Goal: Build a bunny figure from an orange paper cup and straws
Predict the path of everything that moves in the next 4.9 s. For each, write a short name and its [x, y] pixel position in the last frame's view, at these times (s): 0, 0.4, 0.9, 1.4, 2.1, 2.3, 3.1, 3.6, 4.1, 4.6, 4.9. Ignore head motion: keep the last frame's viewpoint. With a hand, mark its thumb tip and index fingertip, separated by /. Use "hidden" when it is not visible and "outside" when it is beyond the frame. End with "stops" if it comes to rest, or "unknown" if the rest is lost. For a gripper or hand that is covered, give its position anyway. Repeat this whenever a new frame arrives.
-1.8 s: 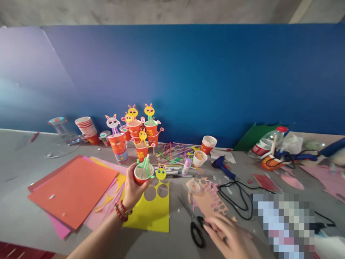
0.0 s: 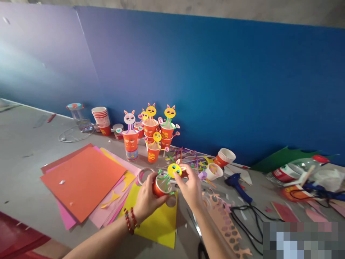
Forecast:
orange paper cup with green straws: [161, 186] [162, 187] [163, 188] [162, 190] [165, 195] [166, 196] [166, 198] [168, 197] [171, 199] stops
yellow paper bunny face: [175, 170] [175, 172] [175, 172] [179, 200] [181, 208] stops
left hand: [166, 193]/[159, 175] [167, 193]/[159, 175] [168, 194]/[159, 175] [167, 196]/[159, 177] [170, 206]/[159, 181] [171, 208]/[160, 182] [173, 212]/[163, 183] [172, 214]/[163, 179] [173, 215]/[163, 178] [170, 208]/[165, 179] [172, 207]/[168, 181]
right hand: [176, 172]/[177, 168] [177, 173]/[178, 166] [177, 174]/[178, 166] [183, 201]/[181, 189] [175, 209]/[174, 201] [177, 211]/[177, 211] [177, 212]/[177, 212] [178, 212]/[179, 205] [167, 217]/[181, 185] [172, 213]/[182, 183] [173, 213]/[179, 184]

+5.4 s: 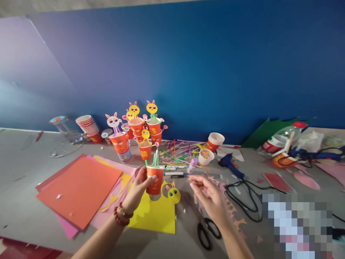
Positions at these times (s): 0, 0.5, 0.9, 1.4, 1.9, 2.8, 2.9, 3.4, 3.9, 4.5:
orange paper cup with green straws: [155, 179] [136, 188] [143, 200] [149, 210] [156, 214] [156, 212] [157, 213] [158, 215] [149, 201] [151, 199]
yellow paper bunny face: [174, 195] [174, 195] [174, 195] [174, 195] [176, 194] [180, 197] [181, 198] [180, 200] [174, 201] [174, 201]
left hand: [156, 175]/[156, 168] [137, 182]/[131, 168] [143, 195]/[137, 178] [147, 210]/[140, 185] [157, 218]/[154, 192] [155, 210]/[149, 183] [156, 211]/[150, 184] [156, 213]/[150, 185] [147, 205]/[139, 180] [148, 192]/[137, 174]
right hand: [192, 184]/[189, 180] [197, 206]/[195, 210] [194, 212]/[191, 210] [180, 199]/[174, 184] [182, 193]/[181, 189] [193, 202]/[188, 203] [194, 202]/[189, 203] [187, 199]/[187, 194] [192, 202]/[191, 206] [218, 209]/[215, 209]

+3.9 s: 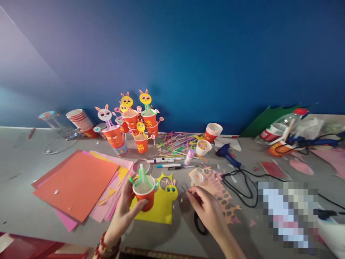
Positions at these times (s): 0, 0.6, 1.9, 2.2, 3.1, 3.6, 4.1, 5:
orange paper cup with green straws: [144, 194] [147, 191] [126, 187] [125, 193] [148, 191] [148, 191] [148, 191] [158, 216]
purple glue stick: [189, 157] [189, 157] [189, 157] [189, 157] [189, 156] [166, 222] [194, 200] [201, 196]
purple glue stick cap: [191, 153] [191, 153] [191, 153] [191, 153] [192, 150] [156, 218] [96, 174] [136, 167]
left hand: [144, 197]/[136, 174] [145, 184]/[134, 168] [124, 183]/[116, 169] [122, 187]/[116, 172] [147, 199]/[133, 172] [155, 215]/[165, 207] [95, 179]/[114, 176] [156, 209]/[160, 176]
right hand: [189, 192]/[188, 196] [215, 198]/[212, 197] [146, 177]/[143, 175] [147, 180]/[143, 176] [188, 159]/[187, 156] [161, 234]/[158, 222] [191, 198]/[180, 187] [198, 197]/[196, 189]

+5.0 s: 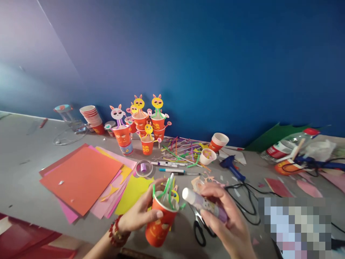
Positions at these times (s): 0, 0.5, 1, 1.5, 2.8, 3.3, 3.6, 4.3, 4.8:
orange paper cup with green straws: [161, 219] [172, 228] [171, 231] [169, 226] [169, 226] [168, 229] [164, 212] [155, 191] [155, 191]
purple glue stick: [205, 204] [193, 194] [195, 200] [188, 194] [186, 194] [191, 192] [199, 191] [192, 195] [188, 195]
left hand: [159, 212]/[164, 180] [165, 224]/[172, 190] [166, 224]/[173, 191] [168, 213]/[172, 190] [169, 211]/[171, 190] [167, 213]/[172, 191] [160, 208]/[162, 182] [138, 195]/[147, 175] [145, 164]/[146, 160]
right hand: [202, 205]/[201, 197] [195, 196]/[192, 190] [195, 199]/[192, 195] [190, 196]/[188, 193] [188, 194]/[186, 191] [191, 192]/[190, 188] [201, 192]/[200, 186] [198, 199]/[194, 188] [191, 200]/[188, 188]

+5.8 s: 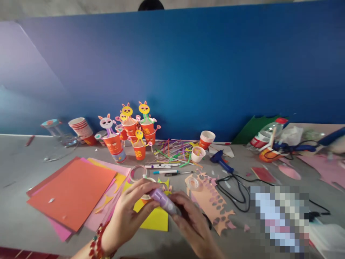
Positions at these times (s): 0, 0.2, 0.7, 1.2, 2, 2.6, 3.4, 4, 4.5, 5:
purple glue stick: [167, 204] [170, 208] [214, 160] [212, 161] [208, 162] stops
purple glue stick cap: [156, 195] [162, 201] [218, 157] [215, 157] [211, 158] stops
roll of white tape: [139, 173] [139, 173] [139, 173] [139, 173] [139, 173] [137, 173] [161, 213] [169, 208] [171, 208] [169, 206]
left hand: [155, 201]/[159, 187] [161, 206]/[166, 192] [153, 214]/[159, 199] [141, 219]/[150, 218] [141, 224]/[150, 223] [131, 182]/[135, 176] [163, 243]/[164, 236] [173, 227]/[173, 229] [172, 223]/[174, 224] [169, 217]/[173, 219]
right hand: [174, 215]/[168, 201] [175, 220]/[168, 206] [207, 165]/[209, 163] unknown

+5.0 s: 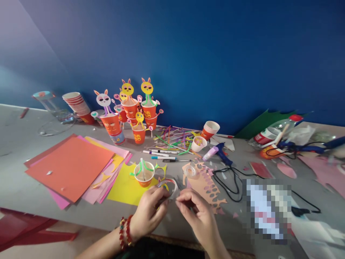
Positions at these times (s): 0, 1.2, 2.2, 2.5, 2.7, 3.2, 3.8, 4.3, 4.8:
orange paper cup with green straws: [144, 175] [144, 175] [164, 205] [164, 205] [164, 205] [166, 206] [162, 203] [162, 214] [158, 225]
roll of white tape: [167, 191] [132, 200] [132, 212] stops
small strip of tape: [174, 200] [176, 193] [165, 174] [165, 174] [165, 173] [165, 175] [164, 180] [169, 189] [171, 200]
left hand: [165, 201]/[169, 203] [129, 194]/[128, 183] [157, 197]/[161, 173] [158, 198]/[162, 175] [158, 199]/[162, 175] [159, 202]/[163, 176] [160, 188]/[164, 182] [164, 190]/[168, 192] [167, 198]/[169, 204]
right hand: [179, 200]/[178, 204] [182, 193]/[182, 195] [171, 173]/[172, 175] [169, 173]/[170, 174] [169, 172]/[171, 173] [167, 174]/[171, 176] [165, 180]/[169, 179] [171, 198]/[173, 190] [172, 210]/[166, 193]

